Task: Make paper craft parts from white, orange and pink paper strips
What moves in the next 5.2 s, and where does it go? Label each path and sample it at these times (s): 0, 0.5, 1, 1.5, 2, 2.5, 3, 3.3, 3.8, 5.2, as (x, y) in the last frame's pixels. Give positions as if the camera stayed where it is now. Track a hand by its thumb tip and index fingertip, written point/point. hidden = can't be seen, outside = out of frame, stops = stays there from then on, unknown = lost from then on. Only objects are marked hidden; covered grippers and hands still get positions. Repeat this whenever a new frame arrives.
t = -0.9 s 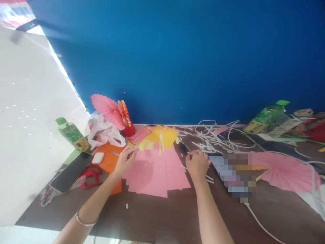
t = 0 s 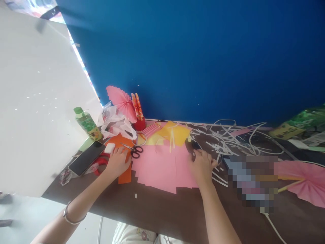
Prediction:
orange paper strip: (125, 175) (128, 177) (129, 175) (130, 165) (154, 159) (153, 159) (159, 155) (159, 158) stops
left hand: (128, 156)/(128, 152) (132, 161)/(129, 152) (124, 168)/(128, 163) (125, 170)/(130, 164) (147, 160)/(154, 153) (154, 157)/(156, 151) (150, 160)/(156, 159) (151, 162)/(154, 162) (150, 162)/(150, 164) (149, 161)/(151, 163)
right hand: (192, 154)/(192, 152) (173, 158)/(169, 155) (174, 159)/(169, 158) (173, 159)/(169, 153) (162, 165)/(160, 159) (164, 163)/(164, 156) (171, 160)/(165, 159) (168, 163)/(165, 165) (167, 165)/(166, 167) (163, 165)/(162, 167)

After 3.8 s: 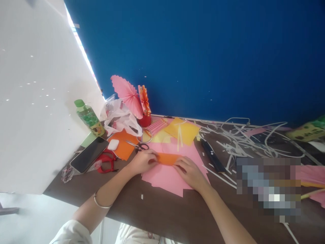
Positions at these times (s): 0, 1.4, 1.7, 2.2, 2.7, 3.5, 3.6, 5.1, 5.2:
left hand: (157, 162)/(157, 163) (156, 160)/(158, 162) (161, 163)/(161, 163) (158, 159)/(156, 160) (157, 158)/(156, 160) (156, 159)/(156, 161) (156, 159)/(155, 161) (153, 157)/(156, 156) (157, 162)/(164, 159)

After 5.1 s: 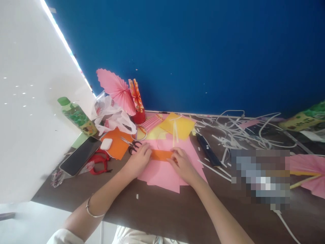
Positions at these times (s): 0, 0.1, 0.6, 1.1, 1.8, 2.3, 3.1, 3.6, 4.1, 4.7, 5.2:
left hand: (148, 155)/(150, 153) (152, 160)/(159, 157) (165, 174)/(162, 156) (165, 174)/(163, 156) (151, 156)/(148, 158) (152, 155)/(147, 156) (156, 172)/(155, 168) (168, 176)/(160, 156) (168, 177)/(159, 156) (166, 176)/(157, 155) (162, 176)/(160, 157)
right hand: (169, 158)/(173, 162) (169, 158)/(173, 163) (170, 158)/(173, 162) (172, 158)/(176, 164) (172, 158)/(176, 164) (172, 158)/(177, 164) (172, 158)/(176, 163) (172, 159)/(175, 163) (173, 158)/(179, 165) (178, 158)/(183, 160) (157, 172)/(158, 157)

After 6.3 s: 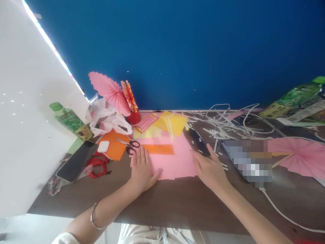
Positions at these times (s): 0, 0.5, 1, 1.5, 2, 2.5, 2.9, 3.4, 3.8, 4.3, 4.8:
orange paper strip: (157, 149) (156, 146) (159, 145) (158, 144) (159, 148) (159, 153) (161, 155) (162, 156) (161, 153) (158, 149) (161, 155)
left hand: (160, 167)/(147, 149) (145, 149)/(136, 136) (148, 146)/(148, 142) (150, 147)/(150, 143) (153, 149)/(151, 144) (153, 155)/(160, 154) (152, 157)/(162, 157) (154, 157)/(161, 158) (147, 152)/(155, 151) (144, 149)/(150, 147) (155, 156)/(159, 155)
right hand: (193, 157)/(186, 150) (167, 152)/(167, 154) (169, 151)/(174, 140) (172, 149)/(177, 143) (169, 155)/(163, 153) (166, 157)/(161, 157) (166, 158)/(162, 160) (166, 159)/(165, 162) (174, 155)/(175, 160) (180, 148)/(179, 150) (169, 156)/(165, 157)

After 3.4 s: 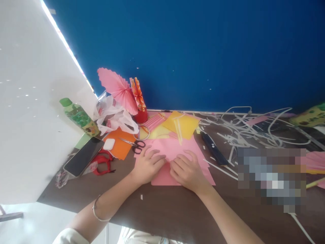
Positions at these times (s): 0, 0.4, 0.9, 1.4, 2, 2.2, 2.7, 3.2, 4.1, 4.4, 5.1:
orange paper strip: (168, 160) (168, 157) (165, 152) (168, 160) (173, 156) (181, 148) (171, 148) (168, 155) (165, 156) (168, 156) (174, 151)
left hand: (160, 161)/(167, 162) (153, 155)/(162, 155) (150, 151)/(156, 150) (161, 160)/(165, 160) (151, 156)/(153, 157) (147, 147)/(150, 151) (160, 154)/(159, 151) (163, 157)/(165, 153) (162, 163)/(164, 154) (163, 165)/(166, 153) (163, 163)/(167, 151)
right hand: (173, 165)/(172, 167) (182, 161)/(183, 167) (189, 154)/(188, 156) (177, 162)/(172, 162) (190, 156)/(185, 157) (197, 155)/(192, 155) (186, 155)/(189, 150) (185, 151)/(191, 153) (187, 149)/(188, 151) (182, 152)/(181, 152) (182, 156)/(189, 145)

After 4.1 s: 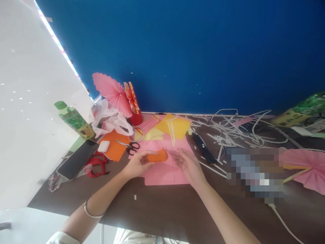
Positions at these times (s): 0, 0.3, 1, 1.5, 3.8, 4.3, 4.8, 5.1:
orange paper strip: (158, 156) (161, 156) (166, 151) (170, 151) (159, 147) (157, 139) (155, 132) (147, 133)
black-handled scissors: (129, 146) (129, 146) (129, 146) (129, 146) (129, 146) (124, 145) (125, 144) (170, 152)
left hand: (155, 163)/(157, 154) (156, 165)/(158, 153) (155, 163)/(159, 151) (156, 165)/(160, 152) (149, 156)/(151, 155) unknown
right hand: (178, 149)/(179, 151) (173, 152)/(173, 152) (172, 155)/(180, 145) (175, 152)/(185, 142) unknown

